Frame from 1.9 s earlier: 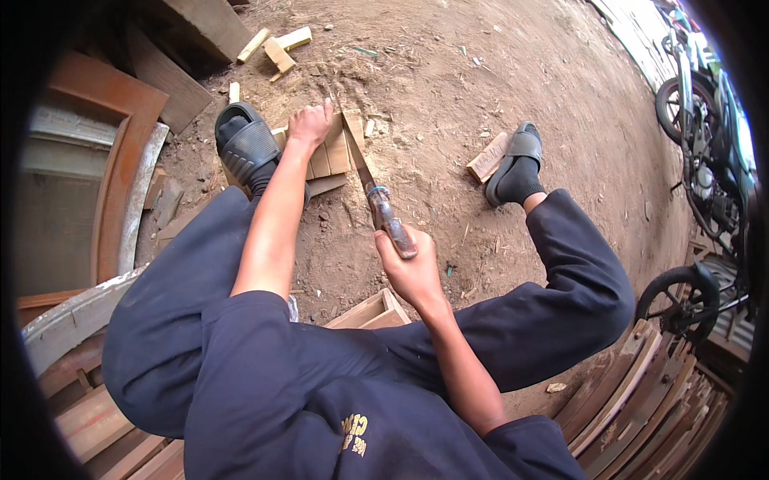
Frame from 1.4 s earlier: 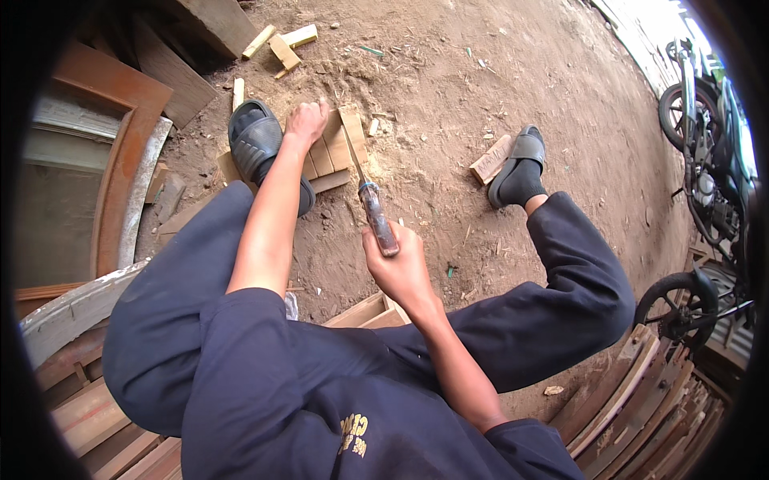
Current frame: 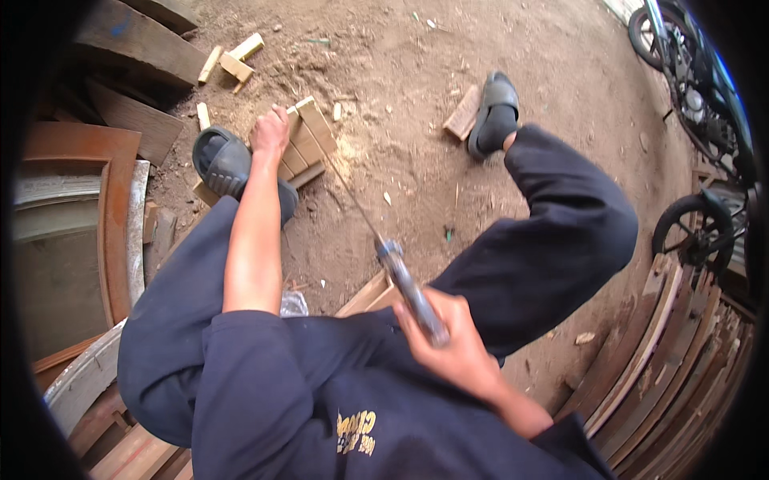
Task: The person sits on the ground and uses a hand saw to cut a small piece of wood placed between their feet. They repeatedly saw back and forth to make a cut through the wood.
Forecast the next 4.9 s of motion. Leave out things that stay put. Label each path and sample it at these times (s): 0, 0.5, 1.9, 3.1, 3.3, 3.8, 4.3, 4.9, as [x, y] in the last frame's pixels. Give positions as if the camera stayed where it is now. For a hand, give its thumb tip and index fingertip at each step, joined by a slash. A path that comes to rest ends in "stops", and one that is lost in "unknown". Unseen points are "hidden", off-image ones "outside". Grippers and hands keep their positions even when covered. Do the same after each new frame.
hand saw: [379, 240] [359, 188] [383, 254] [348, 182] [349, 189] [358, 192] [360, 197] [369, 180]
left hand: [279, 106]/[276, 124] [285, 108]/[283, 127] [276, 108]/[276, 128] [294, 110]/[291, 130] [298, 104]/[292, 125] [290, 108]/[288, 126] [291, 112]/[293, 124] [295, 111]/[297, 122]
right hand: [388, 291]/[402, 301] [366, 245]/[382, 259] [387, 311]/[400, 315] [362, 235]/[382, 251] [353, 247]/[377, 262] [374, 251]/[391, 259] [380, 259]/[391, 258] [420, 219]/[425, 239]

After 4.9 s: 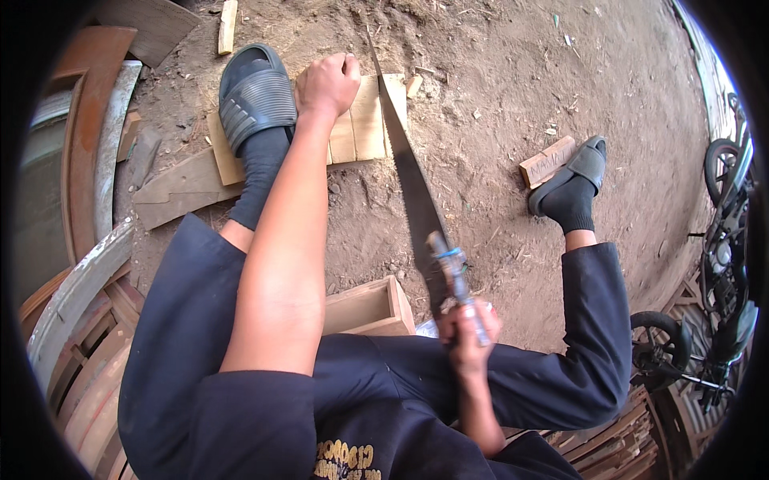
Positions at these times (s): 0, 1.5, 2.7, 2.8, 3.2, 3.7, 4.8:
hand saw: [424, 216] [428, 232] [430, 172] [434, 171] [433, 169] [430, 165] [392, 137]
right hand: [466, 307]/[459, 321] [434, 362]/[438, 354] [434, 262]/[438, 280] [440, 255]/[444, 275] [449, 247]/[444, 265] [460, 241]/[447, 256] [397, 220]/[399, 237]

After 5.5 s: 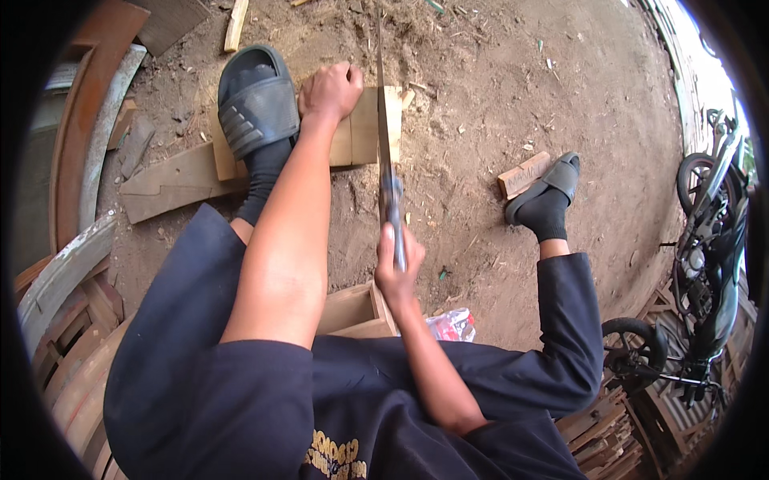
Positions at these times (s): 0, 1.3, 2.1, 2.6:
hand saw: [386, 156] [384, 196] [377, 154] [381, 141]
left hand: [353, 68]/[347, 78] [349, 58]/[343, 65] [345, 57]/[333, 68] [347, 63]/[335, 64]
right hand: [386, 223]/[385, 239] [374, 266]/[378, 280] [366, 232]/[375, 242] [384, 231]/[396, 224]

